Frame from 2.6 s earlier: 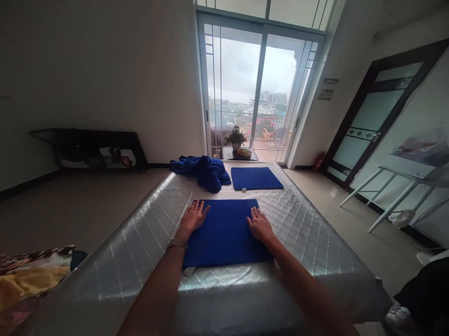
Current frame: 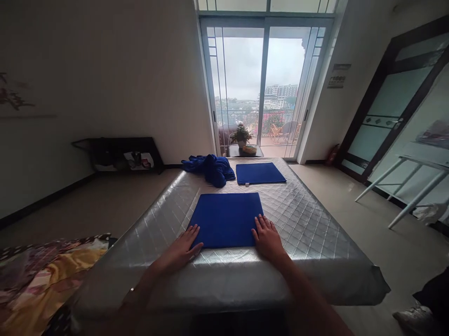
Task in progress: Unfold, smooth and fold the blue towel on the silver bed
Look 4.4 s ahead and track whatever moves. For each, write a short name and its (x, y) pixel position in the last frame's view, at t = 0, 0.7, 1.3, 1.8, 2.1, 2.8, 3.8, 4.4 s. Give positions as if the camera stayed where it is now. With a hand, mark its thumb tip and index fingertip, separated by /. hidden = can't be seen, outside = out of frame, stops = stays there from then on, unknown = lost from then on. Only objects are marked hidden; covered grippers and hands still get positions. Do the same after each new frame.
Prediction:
folded blue towel: (227, 219) (226, 218) (226, 214) (236, 234) (263, 242) (263, 147) (259, 174) (260, 174)
left hand: (201, 244)/(200, 230) (214, 249)/(207, 241) (182, 240)/(189, 237) unknown
right hand: (254, 230)/(255, 218) (265, 234)/(261, 237) (265, 221)/(261, 222) (307, 217)/(299, 208) (353, 214)/(343, 204) (292, 142)/(290, 141) (285, 181)/(283, 180) (285, 181)/(283, 181)

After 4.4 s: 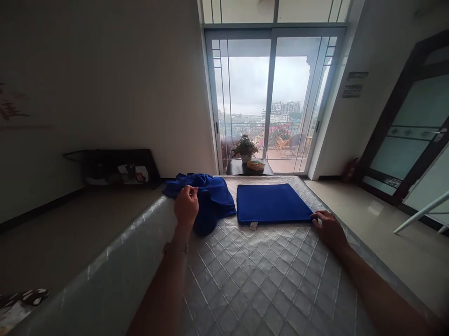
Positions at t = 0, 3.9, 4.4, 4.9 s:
long blue towel: (204, 206) hidden outside hidden
left hand: (196, 188)/(197, 192) (189, 271)/(205, 256) (136, 292)/(153, 277) unknown

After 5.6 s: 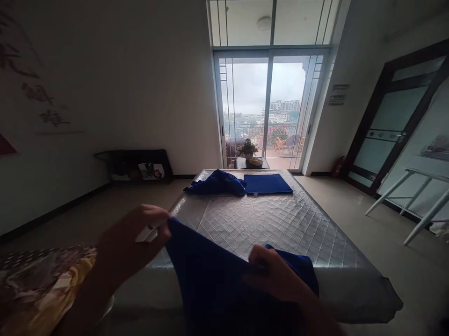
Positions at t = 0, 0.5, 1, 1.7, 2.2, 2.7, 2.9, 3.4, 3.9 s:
long blue towel: (228, 285) (242, 268) (253, 257) (245, 224) (244, 226) (244, 227) (242, 231) (249, 232) (247, 231)

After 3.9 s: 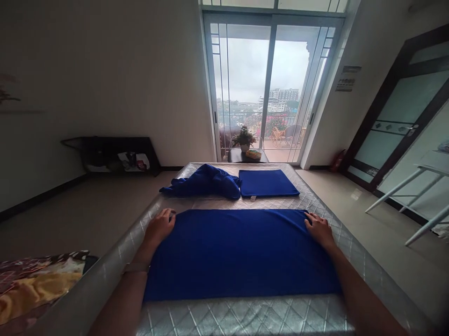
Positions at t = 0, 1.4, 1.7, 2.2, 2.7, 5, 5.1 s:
left hand: (175, 215)/(176, 214) (188, 219)/(186, 211) (186, 220)/(184, 211) (222, 222)/(220, 214) (239, 223)/(234, 212) (182, 216)/(179, 209) unknown
right hand: (306, 219)/(305, 213) (309, 219)/(307, 212) (309, 219)/(306, 211) (284, 222)/(283, 212) (281, 225)/(282, 214) (297, 216)/(302, 208) (296, 213)/(302, 208)

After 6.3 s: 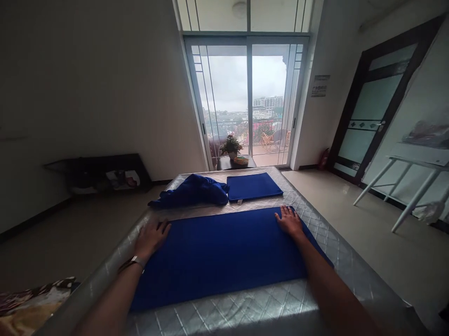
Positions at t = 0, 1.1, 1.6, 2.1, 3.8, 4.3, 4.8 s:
left hand: (169, 227)/(168, 219) (178, 226)/(172, 219) stops
right hand: (276, 214)/(282, 206) (276, 214)/(282, 207) (246, 215)/(247, 207) (265, 217)/(268, 208) (278, 214)/(278, 206) (231, 223)/(236, 213) (283, 216)/(288, 208)

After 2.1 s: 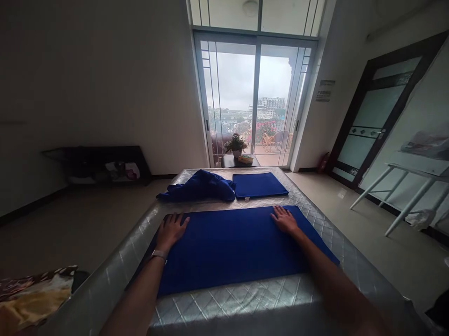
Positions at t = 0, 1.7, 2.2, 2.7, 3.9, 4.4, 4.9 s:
right hand: (271, 215)/(274, 207) (285, 213)/(285, 205) (240, 219)/(244, 210) (289, 215)/(293, 208) (293, 215)/(293, 207) (232, 252)/(239, 235) (303, 245)/(309, 232)

